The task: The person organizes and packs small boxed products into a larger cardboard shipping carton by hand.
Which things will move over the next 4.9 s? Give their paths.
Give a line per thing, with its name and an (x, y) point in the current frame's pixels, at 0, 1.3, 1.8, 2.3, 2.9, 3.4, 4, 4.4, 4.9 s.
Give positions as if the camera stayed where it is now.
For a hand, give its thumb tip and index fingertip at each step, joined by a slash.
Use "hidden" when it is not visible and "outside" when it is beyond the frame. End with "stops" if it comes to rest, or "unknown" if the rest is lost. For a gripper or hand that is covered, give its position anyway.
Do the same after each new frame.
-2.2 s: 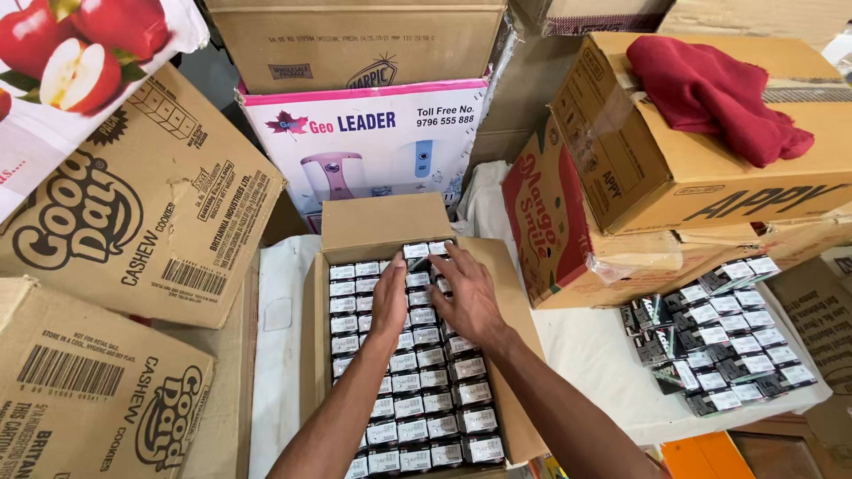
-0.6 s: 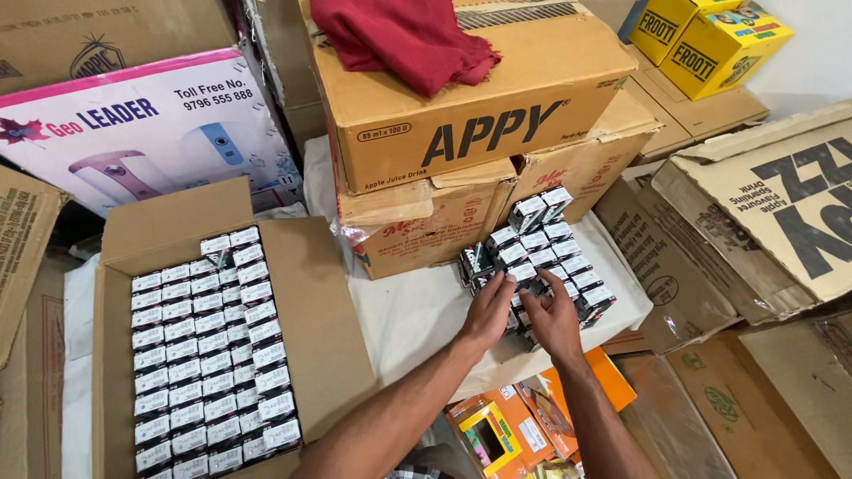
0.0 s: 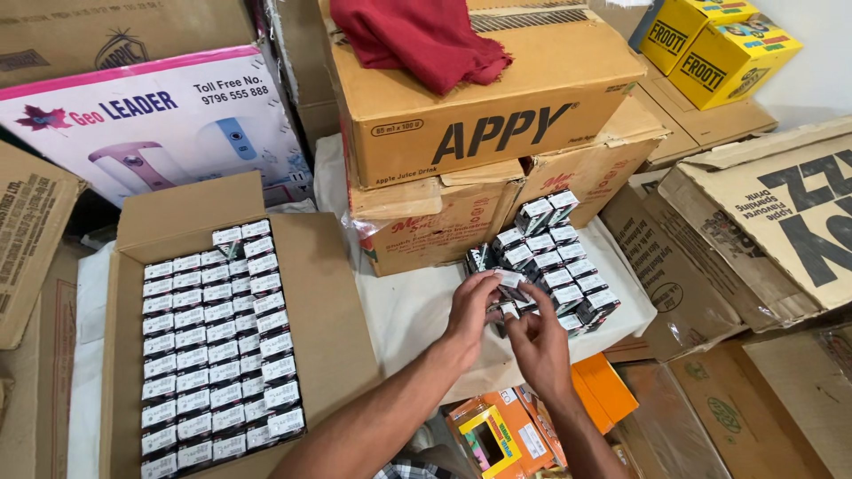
small black box with white label: (510, 289) (234, 302) (217, 269) (224, 252) (232, 252) stops
left hand: (501, 274)/(495, 270) (196, 301)/(196, 277) (175, 279)/(181, 261) (138, 256)/(182, 255) (141, 252)/(191, 252) (154, 263)/(177, 245) (315, 297)/(327, 275) (422, 314)/(429, 293) (488, 294)/(480, 286)
right hand: (508, 320)/(519, 287) (216, 333)/(224, 302) (199, 290)/(203, 253) (217, 263)/(219, 239) (233, 265)/(222, 237) (220, 281)/(220, 241) (324, 315)/(344, 279) (436, 329)/(455, 302) (496, 310)/(521, 277)

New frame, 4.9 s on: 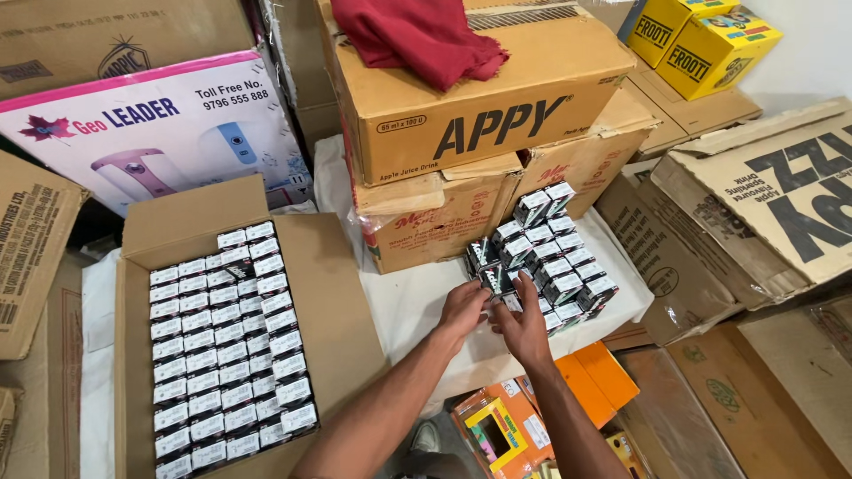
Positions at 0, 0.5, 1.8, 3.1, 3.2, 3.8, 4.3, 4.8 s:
small black box with white label: (493, 279) (481, 287) (221, 301) (239, 281) stops
left hand: (491, 290)/(481, 283) (477, 289)/(460, 281) (215, 324)/(204, 294) (194, 307)/(202, 303) (184, 315)/(196, 311) (242, 363)/(262, 339) (425, 381)/(430, 343) (493, 341)/(490, 323)
right hand: (499, 305)/(522, 272) (494, 312)/(509, 275) (215, 323)/(217, 296) (228, 314)/(230, 277) (234, 317)/(244, 280) (343, 354)/(352, 319) (451, 369)/(471, 334) (503, 356)/(528, 323)

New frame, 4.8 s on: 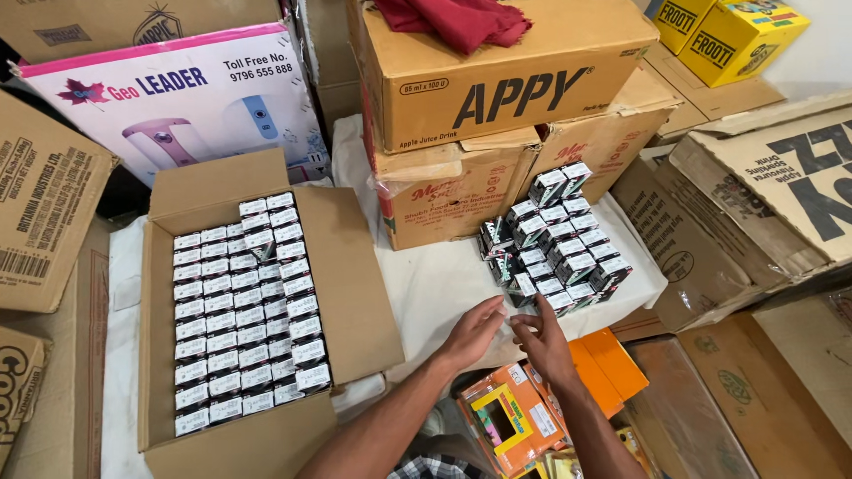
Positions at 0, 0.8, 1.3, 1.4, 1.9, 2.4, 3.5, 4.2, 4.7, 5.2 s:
small black box with white label: (520, 289) (510, 292) (505, 295) (499, 298) (423, 286) (320, 287) (247, 267) (259, 260) stops
left hand: (503, 310)/(501, 295) (511, 291)/(501, 285) (499, 293)/(492, 282) (495, 291)/(493, 279) (407, 281)/(407, 266) (295, 281)/(317, 285) (146, 276)/(211, 267) (190, 279)/(206, 260) (254, 274)/(269, 253) (386, 279)/(383, 237)
right hand: (513, 324)/(539, 296) (513, 318)/(529, 295) (510, 323)/(506, 313) (519, 312)/(512, 305) (423, 309)/(438, 285) (295, 331)/(313, 283) (242, 270)/(225, 262) (251, 285)/(246, 243) (318, 299)/(314, 239) (424, 286)/(444, 254)

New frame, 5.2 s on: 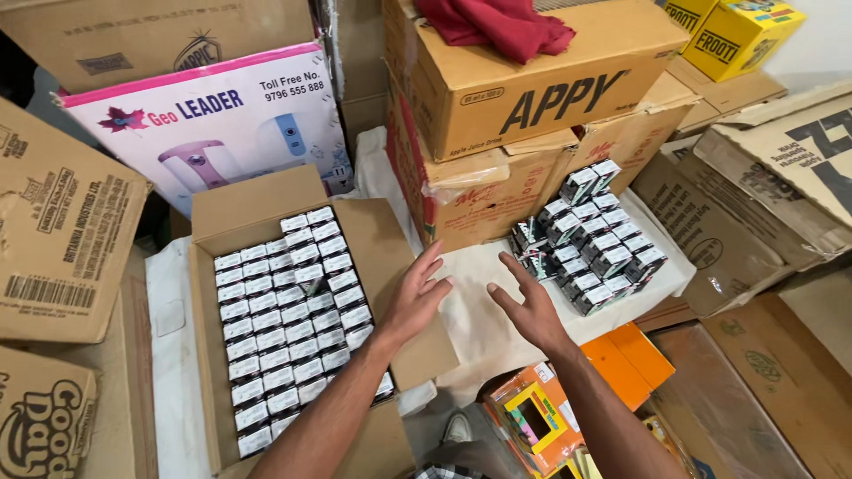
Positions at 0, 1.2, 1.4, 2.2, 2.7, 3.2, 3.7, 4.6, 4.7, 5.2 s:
small black box with white label: (537, 265) (527, 250) (523, 252) (497, 277) (490, 268) (385, 265) (315, 290) (318, 292) (319, 292) (311, 297)
left hand: (451, 282)/(441, 242) (525, 224)/(509, 229) (515, 234)/(506, 233) (483, 270)/(473, 267) (484, 274)/(457, 260) (378, 278)/(361, 253) (291, 308)/(281, 282) (298, 308)/(289, 306) (299, 308)/(291, 307) (284, 298)/(292, 308)
right hand: (488, 286)/(499, 254) (528, 256)/(540, 227) (523, 259)/(533, 233) (504, 283)/(511, 261) (486, 283)/(500, 262) (377, 306)/(390, 262) (315, 312)/(315, 285) (317, 319)/(311, 299) (319, 319)/(313, 298) (336, 317)/(324, 293)

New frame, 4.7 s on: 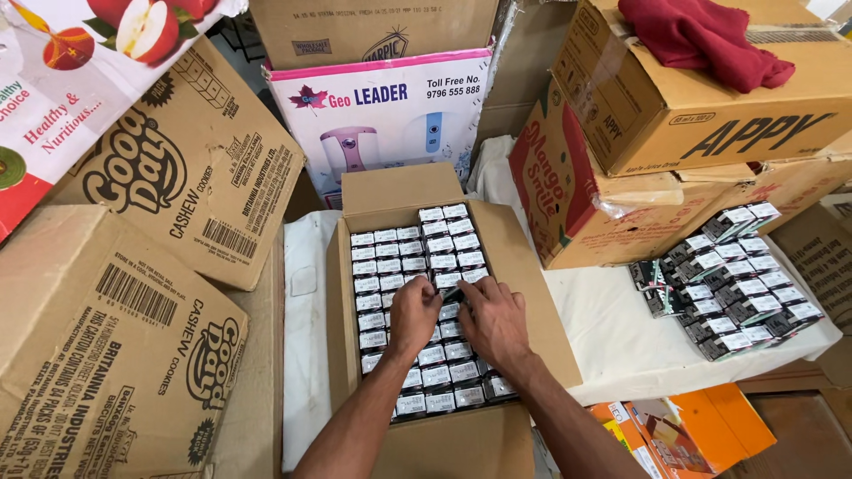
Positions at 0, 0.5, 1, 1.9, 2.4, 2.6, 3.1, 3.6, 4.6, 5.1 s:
small black box with white label: (700, 265) (700, 265) (700, 265) (698, 266) (672, 275) (658, 279) (602, 293) (506, 296) (453, 304) (453, 304)
left hand: (439, 294)/(432, 292) (441, 282)/(443, 293) (567, 308)/(575, 303) (694, 285)/(679, 279) (689, 266)/(665, 263) (675, 271)/(655, 268) (622, 286)/(600, 282) (514, 302)/(496, 286) (447, 303)/(439, 305) (442, 299)/(435, 307)
right hand: (464, 309)/(460, 287) (489, 310)/(482, 284) (595, 324)/(590, 301) (732, 277)/(749, 258) (705, 298)/(713, 267) (695, 306)/(697, 270) (636, 306)/(632, 275) (534, 315)/(532, 283) (469, 319)/(467, 292) (466, 320)/(464, 288)

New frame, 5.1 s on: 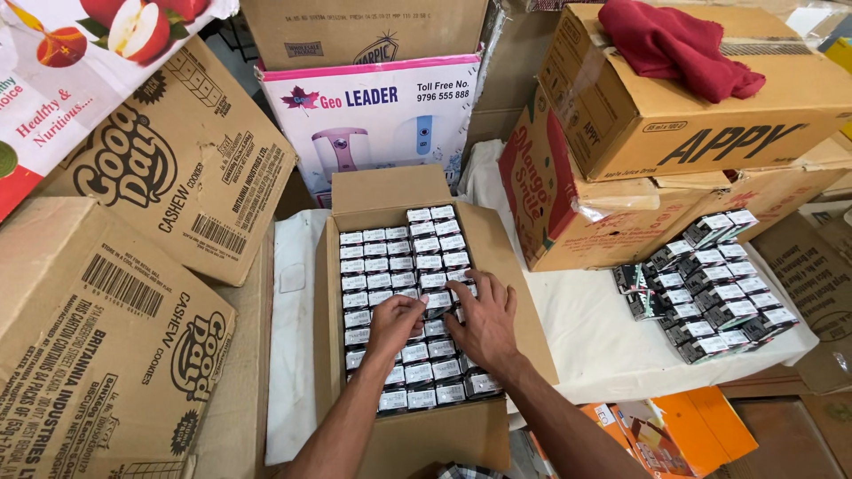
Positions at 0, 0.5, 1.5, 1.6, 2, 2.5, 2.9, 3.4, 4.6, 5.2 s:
small black box with white label: (708, 229) (708, 229) (708, 229) (708, 229) (711, 230) (709, 233) (698, 244) (638, 267) (437, 313) (438, 321)
left hand: (426, 297)/(420, 305) (435, 276)/(445, 277) (695, 278)/(688, 252) (720, 267)/(705, 242) (749, 243)/(711, 221) (757, 244)/(705, 220) (738, 250)/(707, 225) (645, 272)/(638, 250) (427, 323)/(425, 299) (431, 333)/(424, 314)
right hand: (448, 317)/(448, 286) (495, 301)/(493, 273) (721, 266)/(739, 246) (735, 255)/(752, 236) (749, 241)/(764, 218) (739, 246)/(754, 217) (730, 253)/(754, 224) (673, 269)/(695, 239) (450, 326)/(441, 299) (453, 333)/(442, 316)

